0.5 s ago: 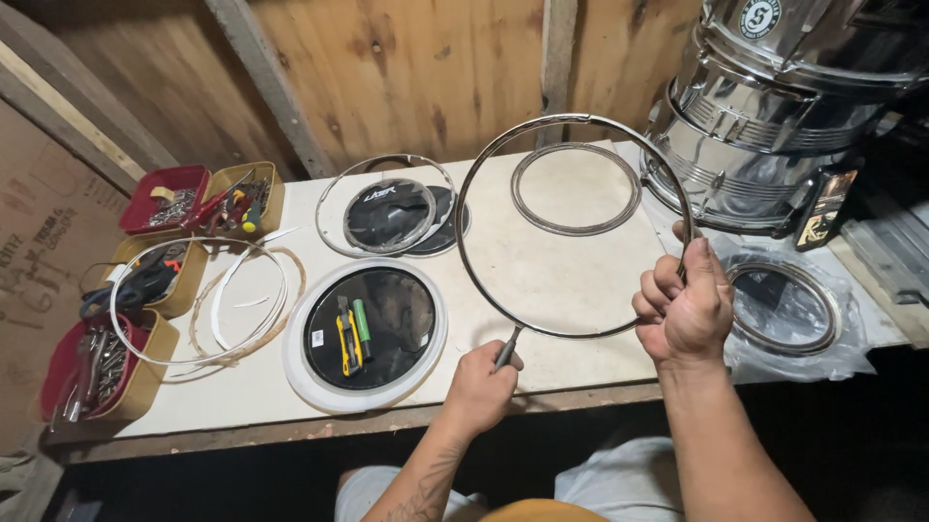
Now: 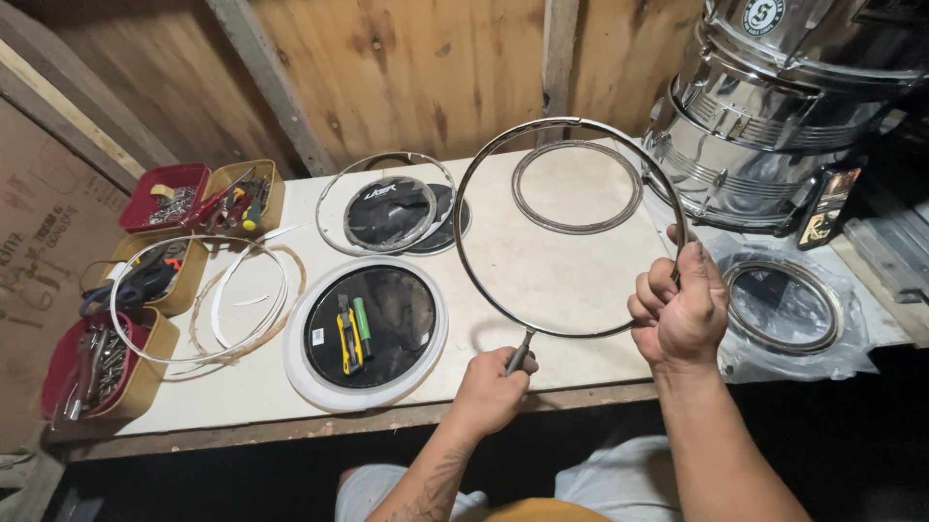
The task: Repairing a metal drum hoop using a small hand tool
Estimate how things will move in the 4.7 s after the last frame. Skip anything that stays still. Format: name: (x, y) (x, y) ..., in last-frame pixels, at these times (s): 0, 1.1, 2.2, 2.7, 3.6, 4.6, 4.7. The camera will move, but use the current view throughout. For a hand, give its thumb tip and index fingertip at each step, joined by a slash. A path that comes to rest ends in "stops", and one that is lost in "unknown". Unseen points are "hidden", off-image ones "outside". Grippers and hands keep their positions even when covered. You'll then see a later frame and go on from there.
small gray metal hand tool: (520, 354) (525, 355) (501, 347) (507, 348) (517, 349) stops
left hand: (515, 378)/(535, 370) (521, 378)/(534, 379) (497, 368)/(510, 363) (505, 367)/(516, 369) (515, 368)/(526, 372) (517, 377)/(527, 375) (519, 375)/(538, 365)
right hand: (692, 244)/(669, 235) (695, 239)/(674, 230) (702, 233)/(692, 265) (692, 237)/(673, 230) (688, 239)/(667, 233) (699, 238)/(679, 231) (697, 239)/(676, 233)

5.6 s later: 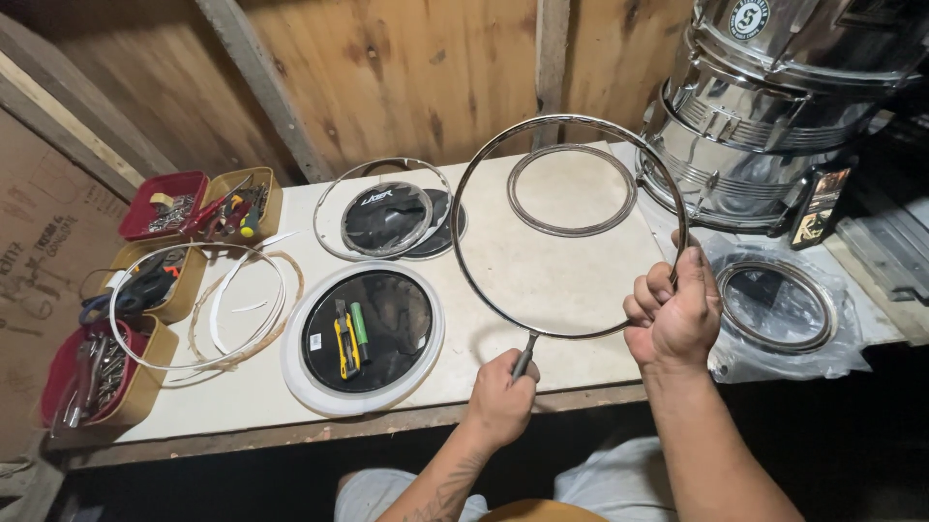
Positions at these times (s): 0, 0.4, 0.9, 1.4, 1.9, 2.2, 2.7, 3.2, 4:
small gray metal hand tool: (524, 358) (497, 351) (506, 355) (505, 355) (505, 356) (515, 356) (515, 357) (521, 360) (528, 360)
left hand: (521, 381)/(530, 384) (495, 373)/(503, 374) (502, 377)/(519, 369) (503, 378)/(520, 370) (504, 376)/(514, 377) (513, 380)/(529, 371) (513, 380)/(529, 371) (520, 383)/(530, 381) (528, 385)/(545, 376)
right hand: (694, 248)/(674, 239) (703, 241)/(689, 223) (697, 241)/(685, 251) (692, 240)/(677, 234) (695, 238)/(683, 241) (685, 245)/(670, 235) stops

